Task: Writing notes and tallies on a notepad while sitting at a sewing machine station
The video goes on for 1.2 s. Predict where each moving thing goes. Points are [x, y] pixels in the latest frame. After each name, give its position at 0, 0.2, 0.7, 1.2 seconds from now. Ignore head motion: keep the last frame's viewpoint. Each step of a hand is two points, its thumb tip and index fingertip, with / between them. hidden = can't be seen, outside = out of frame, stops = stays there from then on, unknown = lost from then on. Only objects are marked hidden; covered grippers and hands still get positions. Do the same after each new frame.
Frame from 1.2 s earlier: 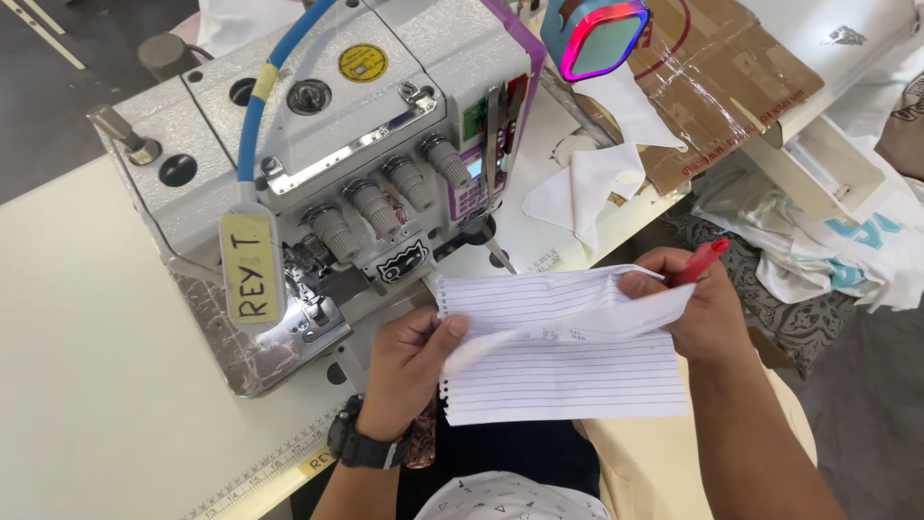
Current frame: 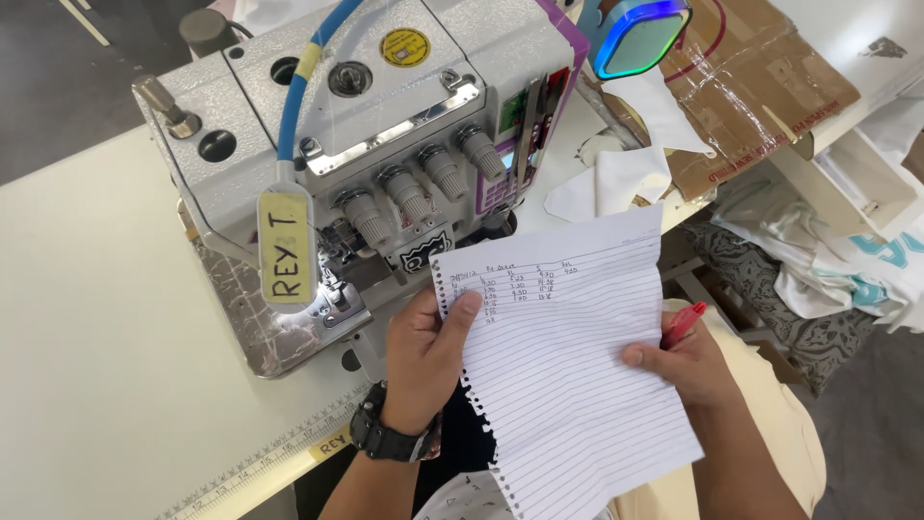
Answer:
left hand: [473, 283]/[475, 313] [480, 285]/[481, 312] [473, 318]/[477, 301] [469, 315]/[457, 304]

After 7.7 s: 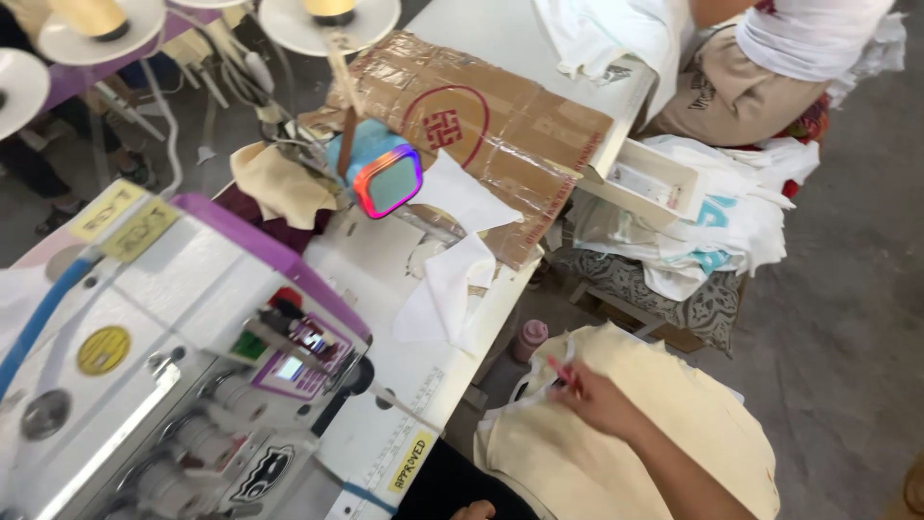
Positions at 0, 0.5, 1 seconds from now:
red pen: [564, 377] [439, 288] [417, 302]
right hand: [549, 390]/[565, 392] [442, 306]/[444, 277] [422, 300]/[442, 283]

